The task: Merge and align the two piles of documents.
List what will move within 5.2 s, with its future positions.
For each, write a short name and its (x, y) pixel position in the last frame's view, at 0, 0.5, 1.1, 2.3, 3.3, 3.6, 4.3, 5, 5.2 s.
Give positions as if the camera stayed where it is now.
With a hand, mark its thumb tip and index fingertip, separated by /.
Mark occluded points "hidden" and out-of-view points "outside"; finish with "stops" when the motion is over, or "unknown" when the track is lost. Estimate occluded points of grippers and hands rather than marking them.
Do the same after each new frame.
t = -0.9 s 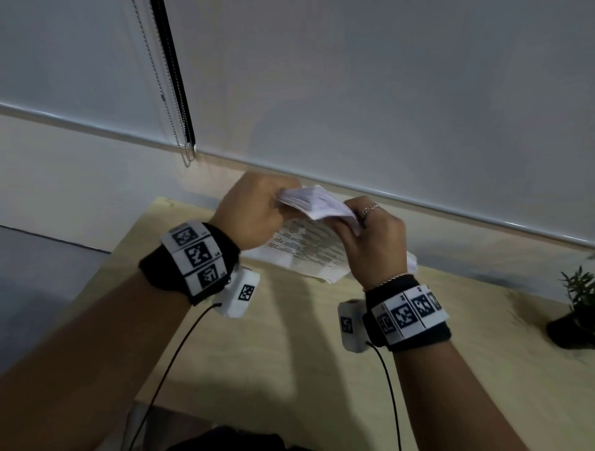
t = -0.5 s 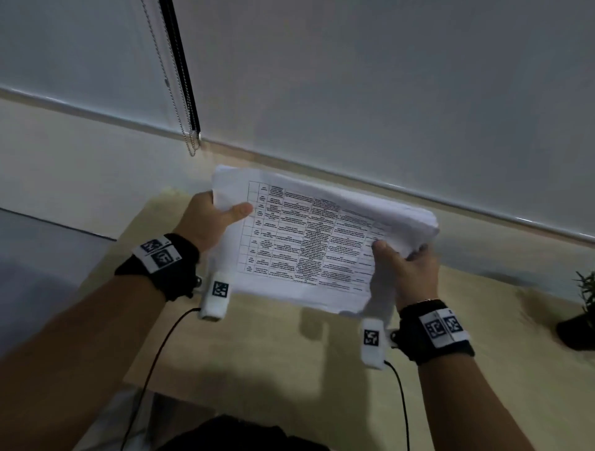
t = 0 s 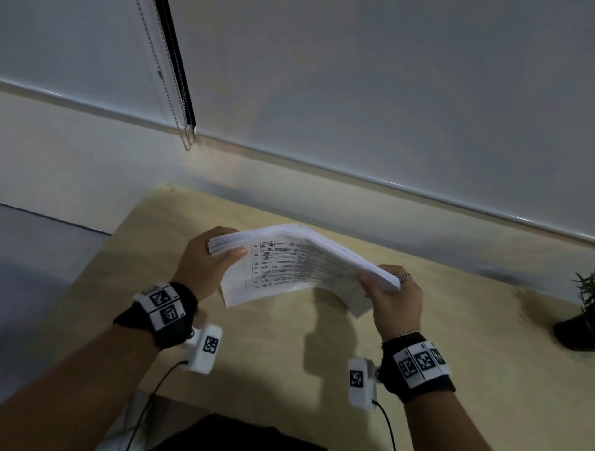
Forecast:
stack of printed white documents: (299, 265) (301, 266) (304, 273) (322, 247) (323, 246) (328, 243) (327, 249) (326, 251) (323, 241)
left hand: (244, 251)/(242, 243) (243, 228)/(248, 226) (266, 248)/(261, 230) (285, 249)/(275, 223) (294, 203)/(275, 175) (289, 217)/(282, 197) (300, 241)/(295, 209) (297, 245)/(293, 233) (283, 215)/(255, 171)
right hand: (362, 277)/(372, 274) (375, 261)/(379, 255) (360, 277)/(365, 263) (349, 259)/(363, 249) (359, 240)/(386, 218) (363, 241)/(379, 230) (355, 250)/(371, 228) (344, 264)/(354, 254) (352, 246)/(361, 249)

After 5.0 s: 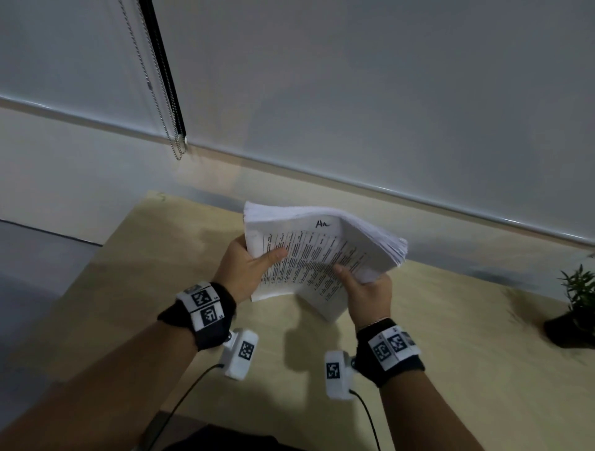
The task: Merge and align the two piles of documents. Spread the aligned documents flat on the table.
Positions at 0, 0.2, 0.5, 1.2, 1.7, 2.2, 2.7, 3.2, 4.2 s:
stack of printed white documents: (316, 257) (312, 246) (300, 230) (302, 266) (288, 309) (299, 272) (294, 262) (284, 303) (218, 258)
left hand: (287, 251)/(284, 240) (272, 221)/(244, 180) (280, 201)/(259, 198) (248, 269)/(249, 254) (236, 286)/(228, 282) (235, 267)/(236, 262) (228, 271)/(223, 263) (222, 292)/(224, 290) (138, 267)/(144, 260)
right hand: (334, 269)/(344, 259) (341, 251)/(351, 253) (343, 233)/(364, 214) (351, 290)/(353, 289) (354, 319)/(367, 301) (364, 295)/(363, 289) (363, 301)/(362, 296) (355, 326)/(361, 312) (284, 289)/(287, 277)

